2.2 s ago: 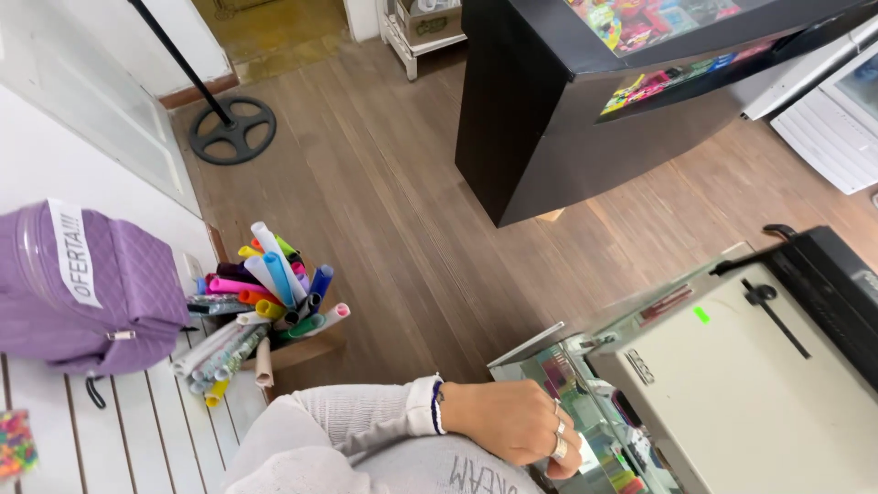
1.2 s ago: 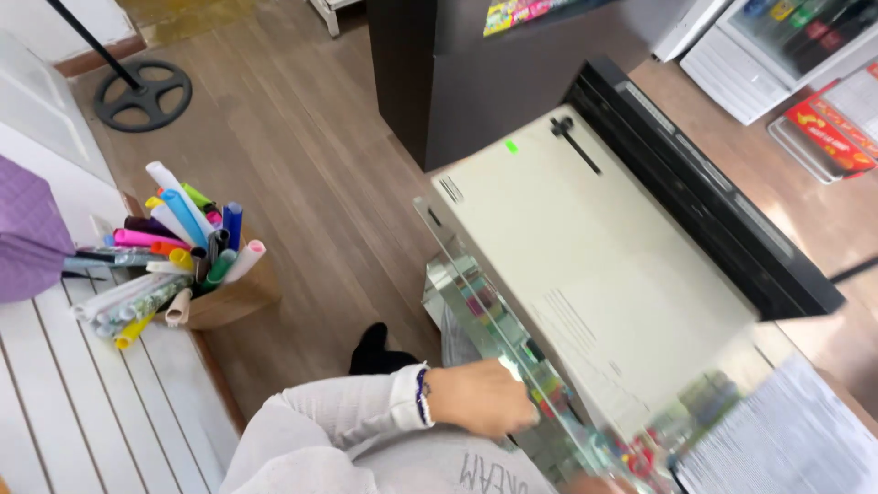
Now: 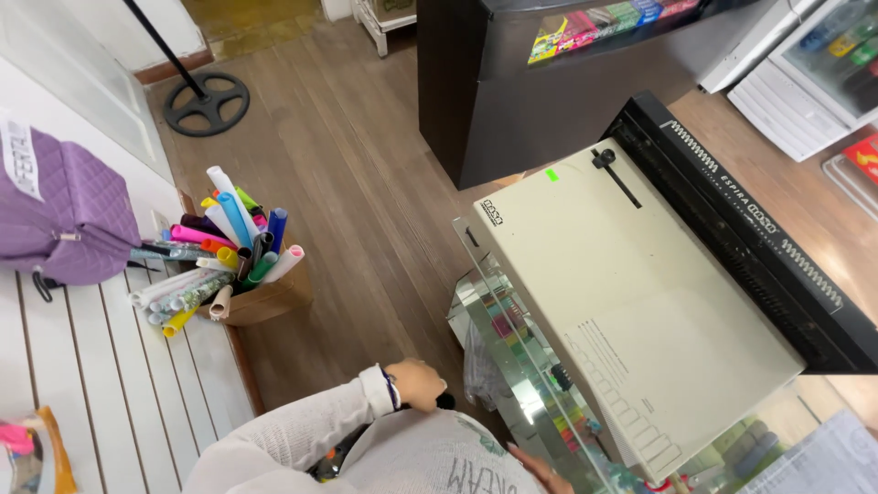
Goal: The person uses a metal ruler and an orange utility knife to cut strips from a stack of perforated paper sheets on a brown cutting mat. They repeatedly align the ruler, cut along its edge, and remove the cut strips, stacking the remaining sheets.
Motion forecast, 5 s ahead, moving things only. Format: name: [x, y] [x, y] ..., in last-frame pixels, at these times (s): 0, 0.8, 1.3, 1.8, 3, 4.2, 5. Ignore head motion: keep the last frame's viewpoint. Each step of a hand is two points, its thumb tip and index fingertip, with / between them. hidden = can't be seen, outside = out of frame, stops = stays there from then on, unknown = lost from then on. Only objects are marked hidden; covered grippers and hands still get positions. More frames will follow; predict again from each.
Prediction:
left hand: [431, 402]/[424, 399] [406, 400]/[402, 394] [491, 418]/[474, 417] outside outside outside outside
right hand: [524, 478]/[511, 447] [397, 417]/[380, 366] unknown

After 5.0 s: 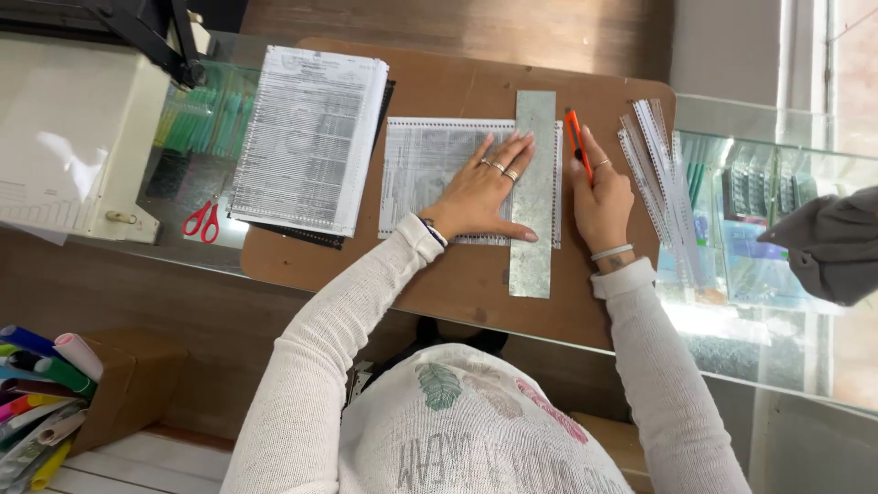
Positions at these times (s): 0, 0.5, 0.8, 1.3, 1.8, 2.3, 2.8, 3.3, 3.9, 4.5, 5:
orange utility knife: [579, 145] [585, 146] [598, 141] [606, 118] [600, 121] [603, 122] [607, 130] [622, 125] [594, 136] [564, 149] [556, 148]
small stack of perforated printed sheets: [471, 182] [473, 180] [484, 178] [486, 174] [486, 174] [485, 176] [480, 182] [466, 184] stops
right hand: [576, 161]/[584, 125] [580, 163]/[590, 127] [595, 158]/[599, 129] [607, 146]/[613, 146] [600, 149]/[607, 152] [597, 151]/[605, 159] [595, 158]/[596, 170] [607, 151]/[599, 164] [584, 159]/[584, 157] [557, 166]/[567, 132] [558, 171]/[562, 142]

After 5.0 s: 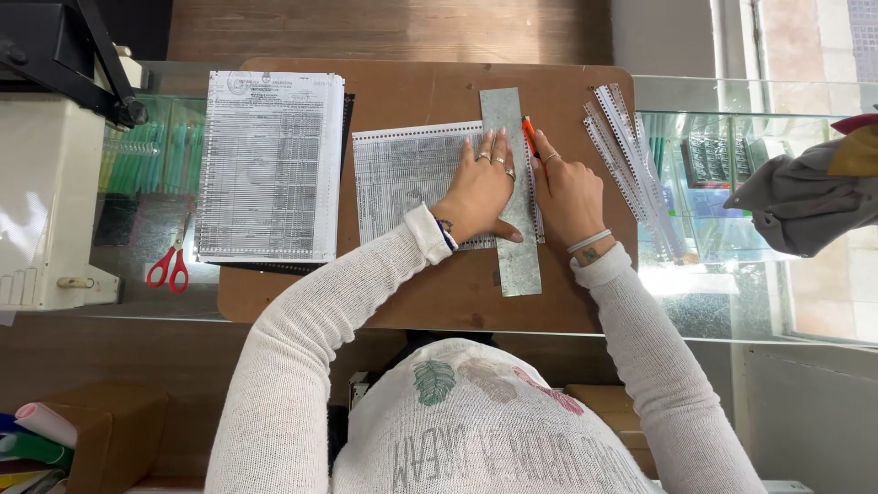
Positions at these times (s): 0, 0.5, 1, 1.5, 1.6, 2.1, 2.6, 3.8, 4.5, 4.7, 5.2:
orange utility knife: [531, 140] [544, 268] [582, 216] [621, 207] [614, 207] [584, 212] [578, 214] [555, 193] [556, 204] [550, 205] [578, 185]
left hand: [519, 244]/[508, 150] [516, 244]/[503, 153] [457, 276]/[419, 187] [398, 318]/[404, 274] [393, 315]/[398, 272] [381, 283]/[380, 256] [320, 249]/[320, 203] [517, 235]/[513, 184] stops
right hand: [537, 163]/[537, 134] [561, 300]/[551, 260] [600, 236]/[596, 229] [630, 221]/[646, 215] [623, 224]/[640, 216] [591, 235]/[611, 214] [630, 239]/[674, 222] [561, 221]/[559, 184] [563, 223]/[553, 189] [554, 222]/[546, 188] [582, 205]/[582, 186]

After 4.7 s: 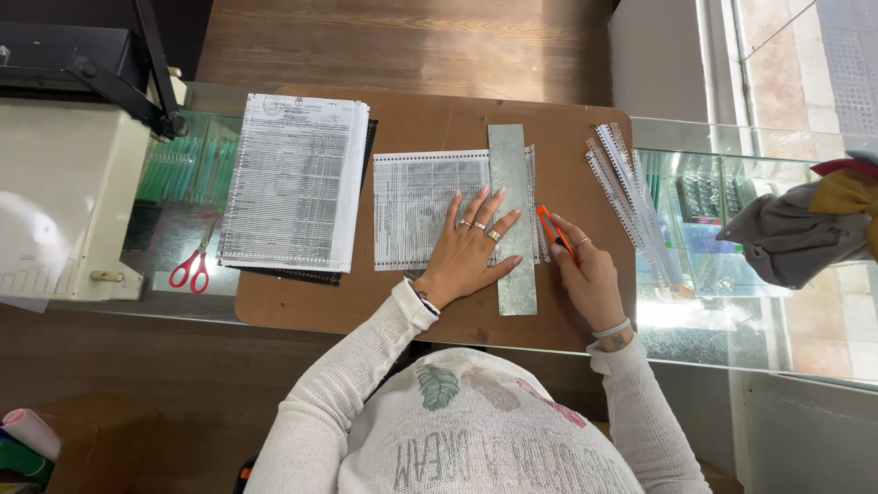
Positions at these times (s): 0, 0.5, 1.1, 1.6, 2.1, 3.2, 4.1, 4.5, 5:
orange utility knife: [556, 233] [581, 215] [584, 233] [569, 259] [558, 258] [554, 177] [571, 173] [549, 151] [526, 157]
left hand: [522, 261]/[519, 213] [523, 260]/[520, 213] [522, 260]/[520, 214] [516, 248]/[535, 208] [526, 225]/[535, 219] [536, 235]/[529, 232] [546, 239]/[549, 234] [547, 250]/[552, 237] [520, 211]/[513, 170]
right hand: [559, 250]/[552, 218] [585, 234]/[585, 217] [594, 241]/[590, 220] [583, 265]/[572, 253] [571, 271]/[561, 254] [540, 193]/[540, 202] [537, 196]/[550, 208] [529, 187]/[540, 183] [536, 173]/[548, 167]

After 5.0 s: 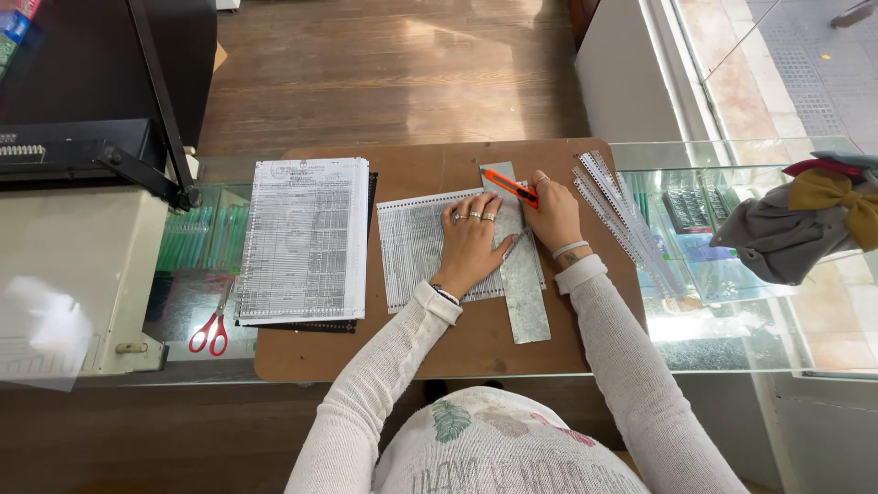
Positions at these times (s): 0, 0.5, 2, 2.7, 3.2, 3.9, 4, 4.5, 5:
orange utility knife: [510, 188] [526, 183] [546, 196] [561, 186] [558, 185] [555, 194] [555, 196] [535, 192] [531, 191]
left hand: [512, 239]/[500, 202] [511, 241]/[501, 203] [522, 237]/[510, 197] [519, 235]/[513, 194] [525, 247]/[509, 192] stops
right hand: [522, 202]/[533, 195] [530, 202]/[541, 198] [547, 211]/[551, 214] [564, 203]/[556, 202] [561, 206]/[560, 194] [556, 204]/[550, 179] [555, 206]/[549, 181] [545, 213]/[540, 182] [539, 214]/[534, 183]

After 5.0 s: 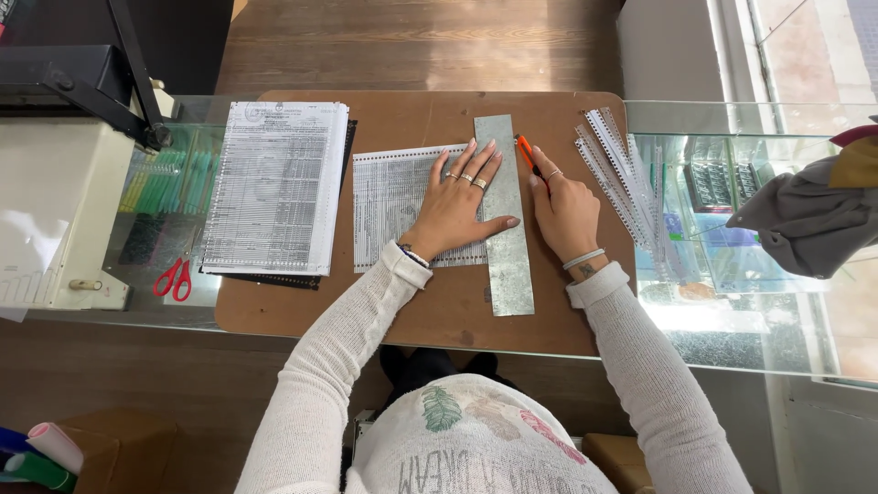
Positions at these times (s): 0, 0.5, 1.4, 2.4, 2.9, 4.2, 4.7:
metal ruler: [503, 214] [503, 215] [500, 219] [523, 257] [566, 280] [595, 273] [573, 256]
orange utility knife: [528, 156] [521, 158] [588, 158] [573, 349] [651, 382] [679, 381] [667, 372]
small stack of perforated printed sheets: [438, 206] [436, 207] [432, 210] [434, 207] [432, 204] [396, 196] [450, 238]
left hand: [520, 225]/[500, 156] [518, 224]/[499, 157] [515, 226]/[493, 157] [411, 205]/[379, 151] [404, 200]/[377, 172] [415, 244]/[429, 245] [498, 276]/[520, 283]
right hand: [535, 183]/[533, 148] [529, 185]/[526, 153] [589, 182]/[590, 149] [551, 349]/[544, 346] [628, 362]/[615, 375] [647, 362]/[635, 369] [633, 365]/[615, 356]

